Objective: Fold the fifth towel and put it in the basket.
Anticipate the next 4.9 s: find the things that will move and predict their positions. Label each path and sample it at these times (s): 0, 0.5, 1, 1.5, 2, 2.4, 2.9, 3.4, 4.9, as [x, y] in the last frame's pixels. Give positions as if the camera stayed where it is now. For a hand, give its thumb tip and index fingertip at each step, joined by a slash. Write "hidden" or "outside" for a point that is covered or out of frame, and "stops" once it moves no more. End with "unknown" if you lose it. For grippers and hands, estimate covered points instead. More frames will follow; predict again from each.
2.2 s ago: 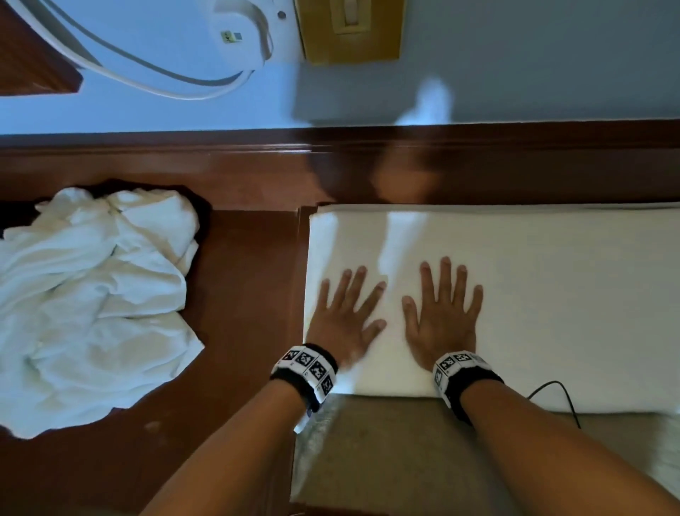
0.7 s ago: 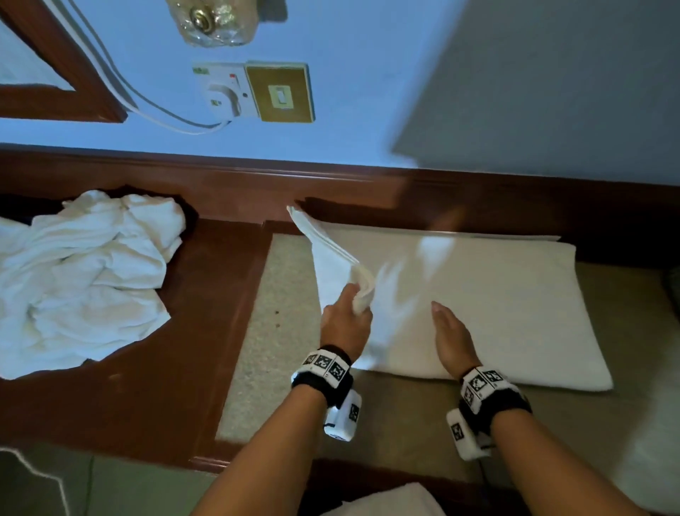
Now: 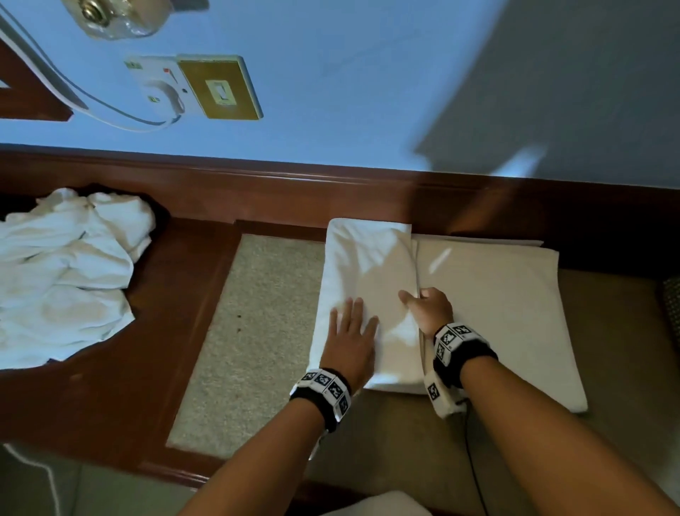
white towel with gold hotel lettering: [441, 314] [446, 316] [440, 315] [445, 315] [444, 316] [440, 316] [429, 317] [411, 308] [383, 304]
left hand: [370, 346]/[372, 318] [389, 339]/[371, 297] [387, 335]/[372, 296] [378, 328]/[373, 298] [357, 317]/[343, 286] [392, 326]/[380, 296] [429, 348]/[421, 311] [408, 320]/[407, 313] [350, 259]/[332, 234]
right hand: [400, 292]/[413, 308] [420, 284]/[436, 296] [431, 243]/[446, 250] [425, 320]/[438, 319] [419, 322]/[440, 300] [461, 330]/[478, 307] [544, 363]/[570, 370] [478, 322]/[483, 314] [383, 325]/[401, 291]

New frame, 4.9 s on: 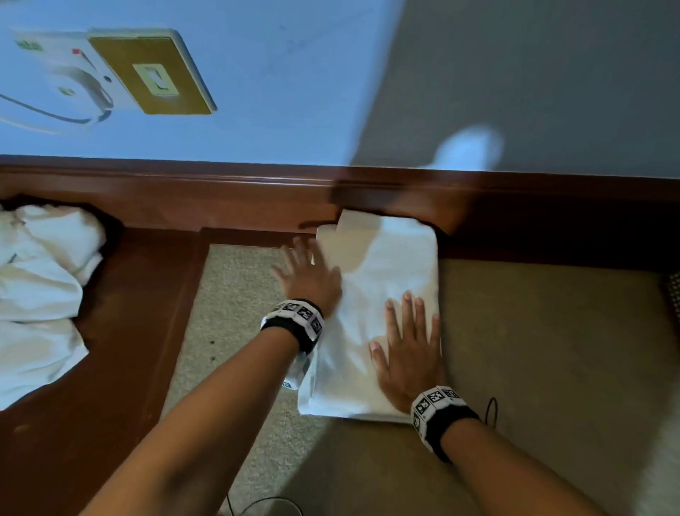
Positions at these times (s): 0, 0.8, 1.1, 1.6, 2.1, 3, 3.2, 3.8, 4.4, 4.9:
white towel with gold hotel lettering: [374, 314] [369, 317] [371, 316] [368, 316] [370, 315] [366, 323] [371, 344] [325, 454] [352, 403] [356, 396]
left hand: [335, 270]/[313, 241] [316, 258]/[302, 264] [329, 295]/[313, 296] [366, 287]/[369, 255] [331, 344]/[323, 309] [376, 430]/[363, 363] [345, 432]/[350, 387] [289, 370]/[310, 318] [312, 306]/[322, 279] [335, 279]/[336, 276]
right hand: [376, 344]/[394, 304] [374, 356]/[381, 312] [375, 353]/[380, 312] [376, 352]/[398, 311] [376, 352]/[397, 310] [406, 384]/[447, 346] [413, 387]/[464, 339] [424, 419]/[445, 371] [403, 317]/[409, 290] [408, 292]/[409, 300]

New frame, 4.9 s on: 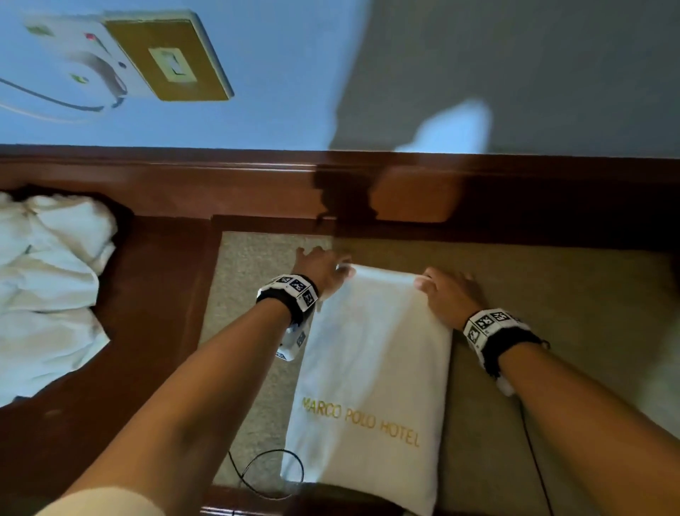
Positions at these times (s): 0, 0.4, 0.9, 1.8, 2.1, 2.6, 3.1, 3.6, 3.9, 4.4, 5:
white towel with gold hotel lettering: [374, 378] [374, 383] [371, 394] [368, 403] [371, 398] [482, 433] outside outside outside outside outside
left hand: [350, 265]/[350, 262] [371, 346]/[373, 308] [354, 412]/[356, 369] [350, 387]/[334, 336] [350, 383]/[343, 333] [422, 388]/[413, 335] outside outside outside outside outside
right hand: [423, 277]/[425, 285] [383, 354]/[383, 317] [385, 419]/[392, 378] [400, 399]/[427, 358] [395, 395]/[414, 354] [495, 391]/[501, 348] outside outside outside outside outside

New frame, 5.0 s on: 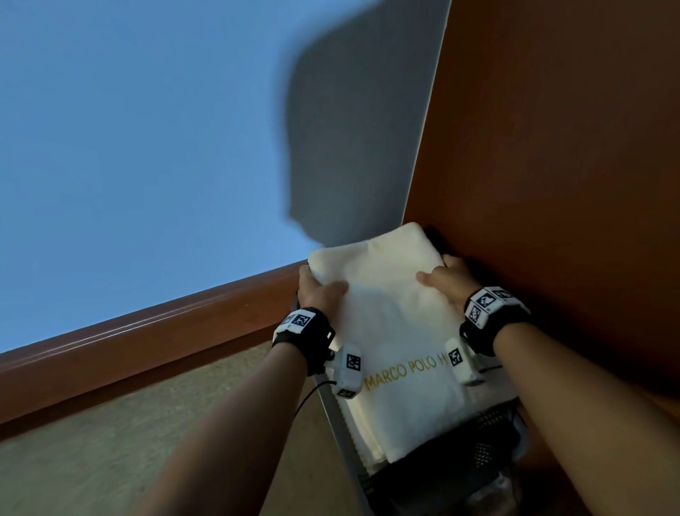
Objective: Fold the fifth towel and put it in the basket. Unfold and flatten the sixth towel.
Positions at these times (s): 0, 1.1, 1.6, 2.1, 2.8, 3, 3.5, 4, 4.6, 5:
white towel with gold hotel lettering: [395, 335] [384, 379] [63, 497] stops
left hand: [346, 283]/[324, 272] [306, 383]/[308, 358] outside outside outside outside outside outside unknown
right hand: [418, 275]/[425, 268] [372, 391]/[378, 363] outside outside outside outside unknown

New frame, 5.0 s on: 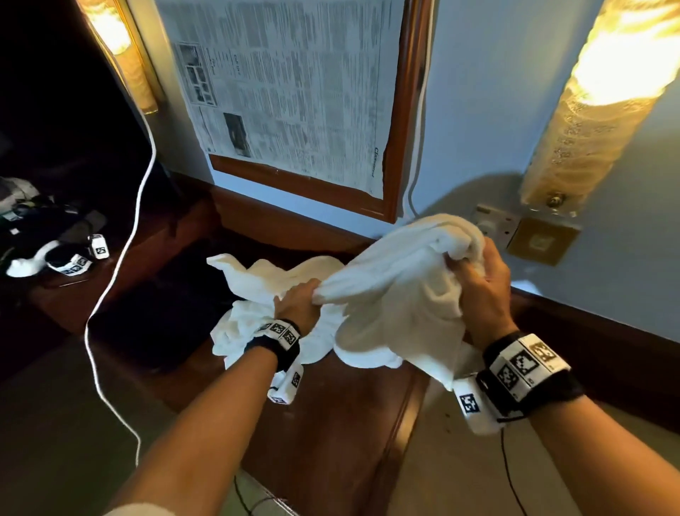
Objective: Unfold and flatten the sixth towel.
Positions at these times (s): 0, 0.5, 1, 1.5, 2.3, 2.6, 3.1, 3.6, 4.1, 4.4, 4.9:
crumpled white towel: [398, 293] [513, 332] outside outside [642, 506] outside outside outside outside outside outside
left hand: [319, 304]/[328, 293] [505, 263]/[508, 255] outside [635, 509]/[643, 479] [594, 490]/[587, 495] outside outside outside [642, 403]/[614, 417] outside [599, 426]/[581, 385]
right hand: [450, 255]/[455, 239] [613, 329]/[619, 323] outside outside outside outside outside/[670, 483] outside outside outside outside

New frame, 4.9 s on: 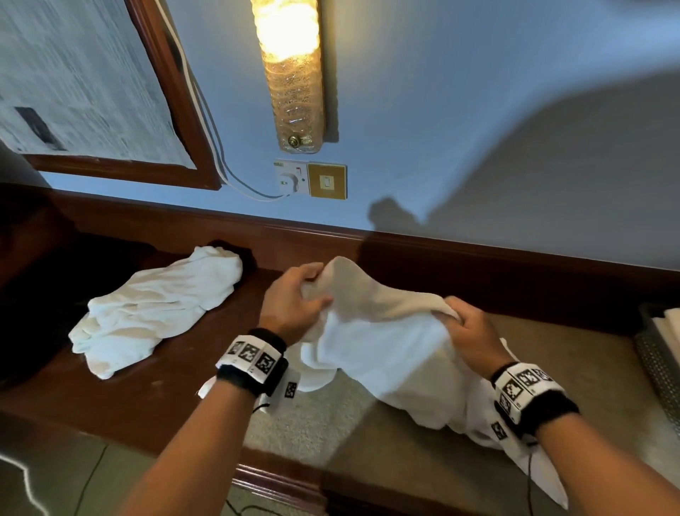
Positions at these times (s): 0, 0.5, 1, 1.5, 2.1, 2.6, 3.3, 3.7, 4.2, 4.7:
crumpled white towel: [393, 351] [384, 345] [395, 356] [402, 365] [405, 357] [399, 361] [392, 373] [395, 372] [398, 357] [392, 349]
left hand: [330, 296]/[321, 272] [333, 288]/[341, 284] [377, 302]/[388, 299] [421, 317]/[420, 300] [409, 302]/[403, 305] [337, 306]/[311, 305] [390, 323]/[393, 331] [396, 319]/[404, 324] [425, 290]/[399, 287] [442, 217]/[411, 233]
right hand: [434, 310]/[435, 319] [443, 347]/[446, 357] [434, 327]/[425, 325] [438, 312]/[422, 299] [454, 314]/[435, 299] [467, 303]/[466, 325] [397, 331]/[398, 330] [411, 334]/[406, 326] [425, 296]/[417, 291] [415, 272]/[425, 267]

